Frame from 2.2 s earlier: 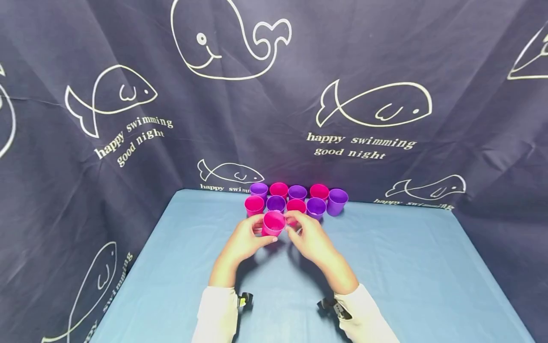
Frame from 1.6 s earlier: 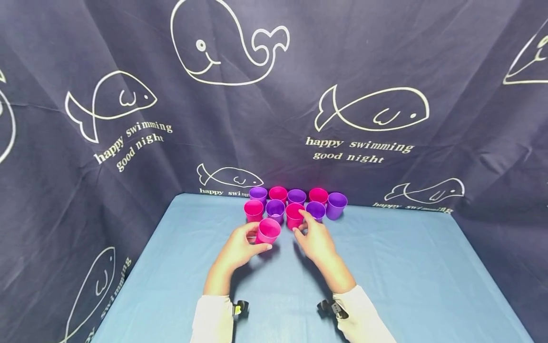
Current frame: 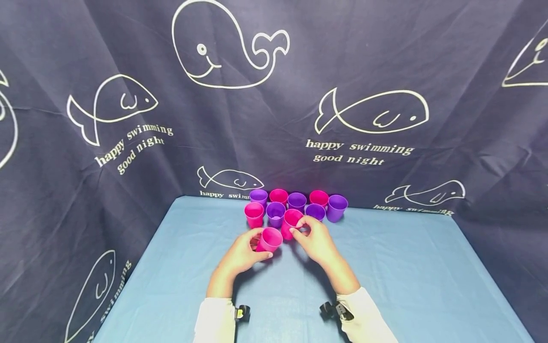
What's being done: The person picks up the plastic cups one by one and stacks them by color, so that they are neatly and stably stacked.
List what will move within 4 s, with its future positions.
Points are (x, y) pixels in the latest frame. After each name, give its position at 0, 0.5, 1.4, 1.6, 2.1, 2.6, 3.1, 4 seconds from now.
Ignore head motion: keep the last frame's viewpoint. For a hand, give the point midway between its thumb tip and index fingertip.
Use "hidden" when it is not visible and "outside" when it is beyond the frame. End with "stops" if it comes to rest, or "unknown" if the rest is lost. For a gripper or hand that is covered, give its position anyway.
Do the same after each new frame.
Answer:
pink plastic cup: (291, 224) (292, 224) (290, 224) (286, 226) (282, 231) (279, 232) (277, 234) (275, 237)
right hand: (299, 232) (298, 224) (294, 224) (291, 226) (286, 230) (282, 232) (279, 234) (278, 237)

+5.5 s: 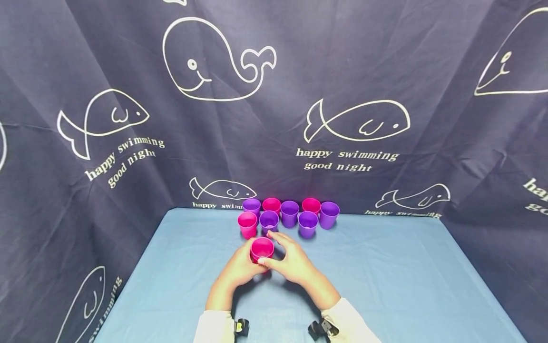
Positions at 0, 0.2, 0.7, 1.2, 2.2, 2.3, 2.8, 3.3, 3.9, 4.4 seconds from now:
right hand: (269, 247) (270, 245) (280, 237) (285, 233) (303, 222) (304, 221) (306, 215) (312, 207) (315, 201) (314, 199)

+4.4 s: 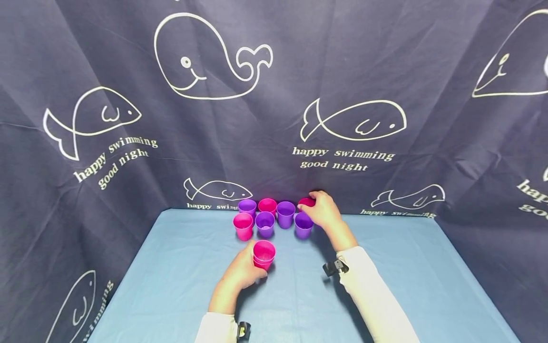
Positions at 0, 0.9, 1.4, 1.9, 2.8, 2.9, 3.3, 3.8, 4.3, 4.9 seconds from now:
right hand: (310, 199) (308, 201) (305, 203) (306, 198) (316, 192) (317, 192) (320, 191) (321, 193) (317, 200) (311, 207)

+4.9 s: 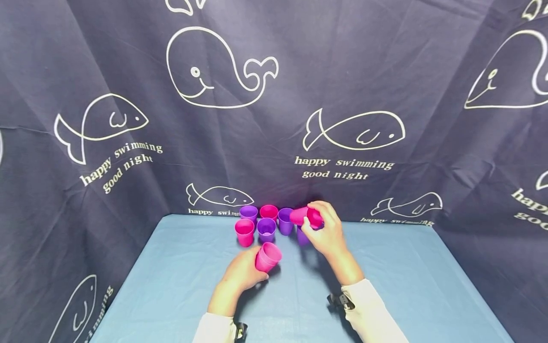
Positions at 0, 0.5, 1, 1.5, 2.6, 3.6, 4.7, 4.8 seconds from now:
pink plastic cup: (265, 263) (265, 263) (266, 261) (266, 261) (263, 261) (260, 261) (252, 266) (252, 266)
pink plastic cup: (270, 254) (269, 256) (270, 254) (271, 255) (266, 256) (262, 259) (253, 261) (253, 261)
pink plastic cup: (306, 218) (297, 225) (288, 234) (284, 240) (276, 247) (271, 252) (257, 253) (255, 253)
right hand: (313, 214) (306, 221) (298, 228) (295, 233) (280, 242) (270, 248) (256, 251) (257, 250)

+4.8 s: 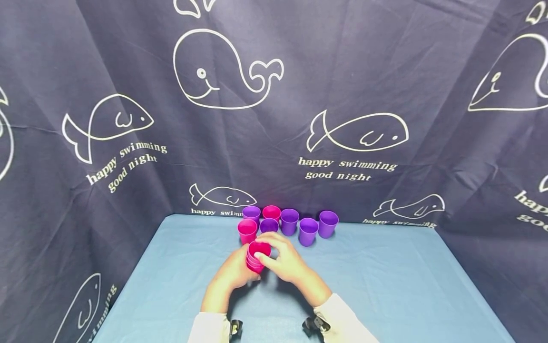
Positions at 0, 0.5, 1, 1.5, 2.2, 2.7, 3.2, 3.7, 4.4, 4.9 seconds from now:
right hand: (261, 250) (266, 234) (265, 228) (256, 231) (251, 234) (248, 235) (249, 235) (247, 237) (249, 234) (254, 230)

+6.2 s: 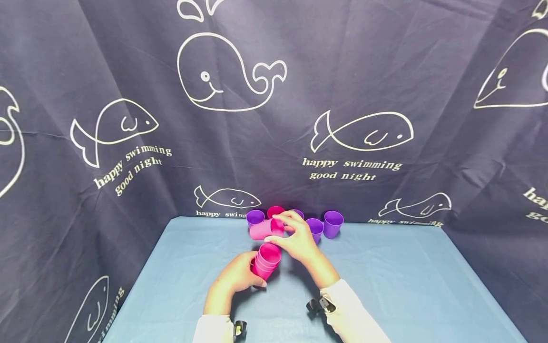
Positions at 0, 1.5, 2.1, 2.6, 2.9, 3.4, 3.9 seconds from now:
pink plastic cup: (266, 230) (283, 235) (284, 239) (283, 243) (281, 245) (280, 246) (278, 249)
right hand: (274, 229) (292, 225) (290, 231) (285, 238) (283, 242) (280, 246) (278, 249)

